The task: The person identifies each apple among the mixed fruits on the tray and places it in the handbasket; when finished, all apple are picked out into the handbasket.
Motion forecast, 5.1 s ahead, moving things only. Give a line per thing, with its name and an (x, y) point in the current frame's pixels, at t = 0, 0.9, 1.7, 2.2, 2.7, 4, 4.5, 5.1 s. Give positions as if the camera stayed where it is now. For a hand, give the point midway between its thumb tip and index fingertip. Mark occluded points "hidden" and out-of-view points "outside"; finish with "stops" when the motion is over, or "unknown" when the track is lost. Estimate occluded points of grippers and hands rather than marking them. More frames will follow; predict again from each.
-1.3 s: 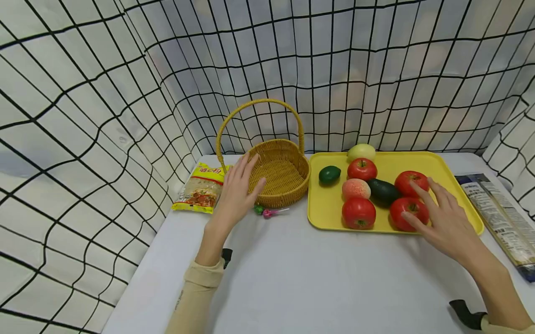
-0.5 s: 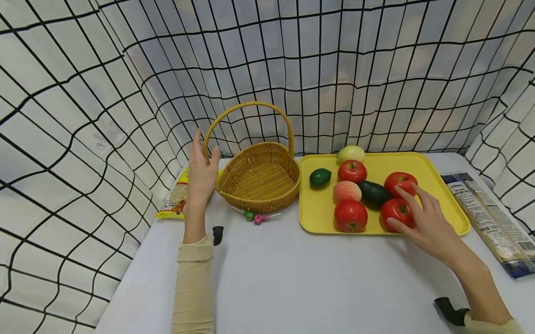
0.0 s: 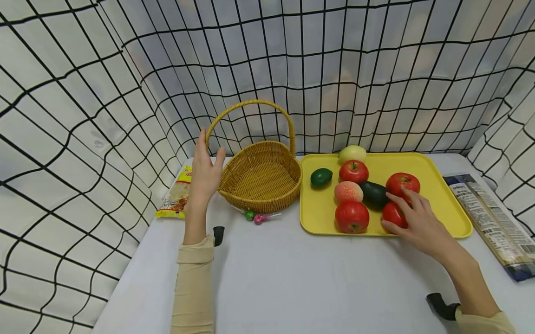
red apple: (395, 216) (395, 218) (408, 172) (435, 169) (411, 170) (249, 173) (245, 176) (245, 176)
right hand: (372, 210) (372, 217) (385, 171) (413, 164) (391, 168) (234, 174) (231, 175) (231, 178)

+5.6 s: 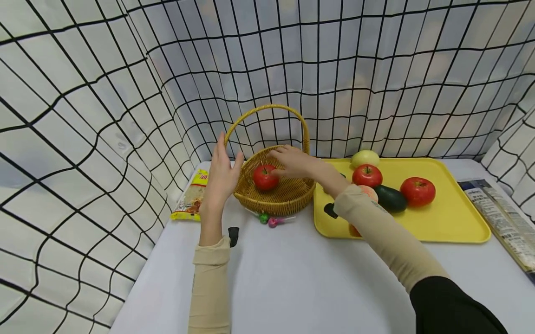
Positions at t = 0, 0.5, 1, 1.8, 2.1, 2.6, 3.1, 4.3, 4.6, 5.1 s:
red apple: (417, 191) (417, 191) (417, 191) (417, 191) (417, 191) (421, 187) (416, 189) (454, 157) (464, 156) (429, 163)
right hand: (259, 166) (349, 155) (427, 144) (417, 155) (400, 170) (395, 183) (390, 189) (423, 157) (431, 163) (398, 168)

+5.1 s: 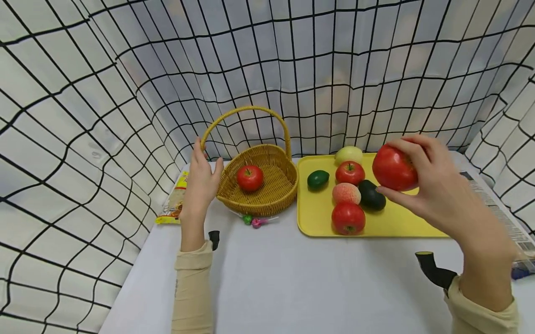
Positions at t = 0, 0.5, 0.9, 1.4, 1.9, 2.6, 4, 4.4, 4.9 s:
red apple: (396, 167) (292, 167) (265, 166) (264, 168) (264, 168) (269, 165) stops
right hand: (371, 169) (275, 172) (253, 165) (252, 167) (252, 167) (257, 159) (376, 156) (366, 170) (345, 191)

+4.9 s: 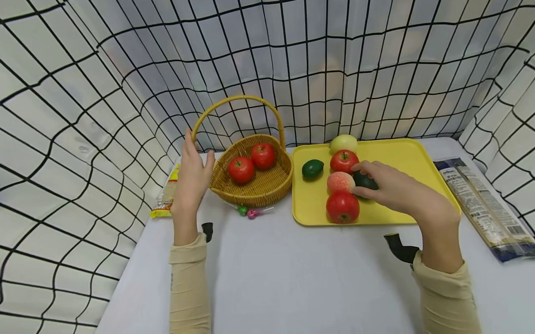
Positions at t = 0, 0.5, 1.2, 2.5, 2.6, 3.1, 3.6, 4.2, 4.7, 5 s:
red apple: (342, 207) (342, 207) (338, 207) (338, 207) (336, 207) (329, 206) (321, 207) (321, 208) (350, 182) (355, 169)
right hand: (339, 182) (334, 202) (330, 206) (329, 201) (327, 202) (312, 202) (301, 207) (302, 206) (330, 179) (335, 165)

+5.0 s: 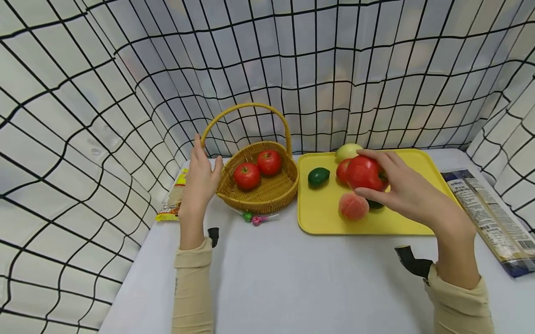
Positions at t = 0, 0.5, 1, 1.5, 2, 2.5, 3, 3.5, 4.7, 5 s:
red apple: (366, 175) (292, 168) (244, 147) (238, 164) (237, 169) (244, 168) stops
right hand: (344, 172) (275, 167) (229, 146) (226, 165) (225, 166) (229, 162) (254, 159) (300, 175) (350, 156) (349, 158)

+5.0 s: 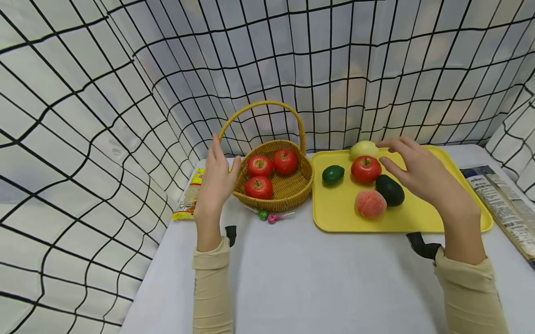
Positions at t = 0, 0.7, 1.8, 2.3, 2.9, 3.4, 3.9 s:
red apple: (365, 170) (365, 170) (357, 171) (370, 154) (401, 137) (421, 133) (339, 156)
right hand: (367, 155) (347, 163) (344, 172) (354, 154) (385, 138) (397, 140) (324, 162)

